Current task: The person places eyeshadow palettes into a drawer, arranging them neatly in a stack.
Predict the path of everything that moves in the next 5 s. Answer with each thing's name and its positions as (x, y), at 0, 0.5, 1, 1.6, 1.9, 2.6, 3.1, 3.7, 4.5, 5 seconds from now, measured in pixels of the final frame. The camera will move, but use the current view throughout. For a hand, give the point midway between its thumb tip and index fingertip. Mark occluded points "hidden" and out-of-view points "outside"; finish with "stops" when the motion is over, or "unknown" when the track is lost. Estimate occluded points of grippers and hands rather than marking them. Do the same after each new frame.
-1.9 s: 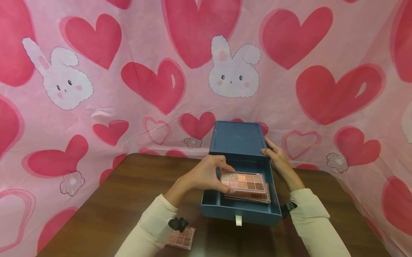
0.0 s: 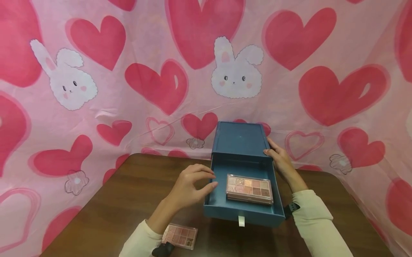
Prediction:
brown eyeshadow palette with white lettering: (180, 236) (180, 236) (180, 236) (180, 236) (178, 236) (178, 237) (177, 231) (178, 217) (177, 195) (178, 186)
left hand: (216, 184) (199, 202) (179, 222) (172, 234) (173, 238) (172, 240) (171, 236) (171, 220) (170, 199) (171, 188)

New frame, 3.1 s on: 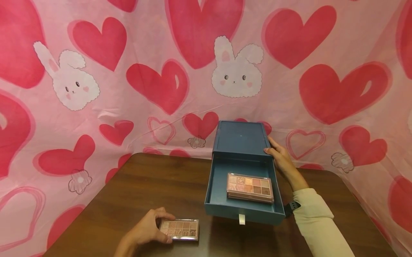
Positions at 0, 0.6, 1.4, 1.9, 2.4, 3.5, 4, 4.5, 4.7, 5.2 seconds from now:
brown eyeshadow palette with white lettering: (178, 229) (178, 215) (178, 194) (179, 185) (189, 177) (241, 178) (248, 183) stops
left hand: (173, 234) (172, 218) (171, 197) (172, 187) (183, 179) (235, 180) (243, 184) (239, 176) (229, 171) (223, 187)

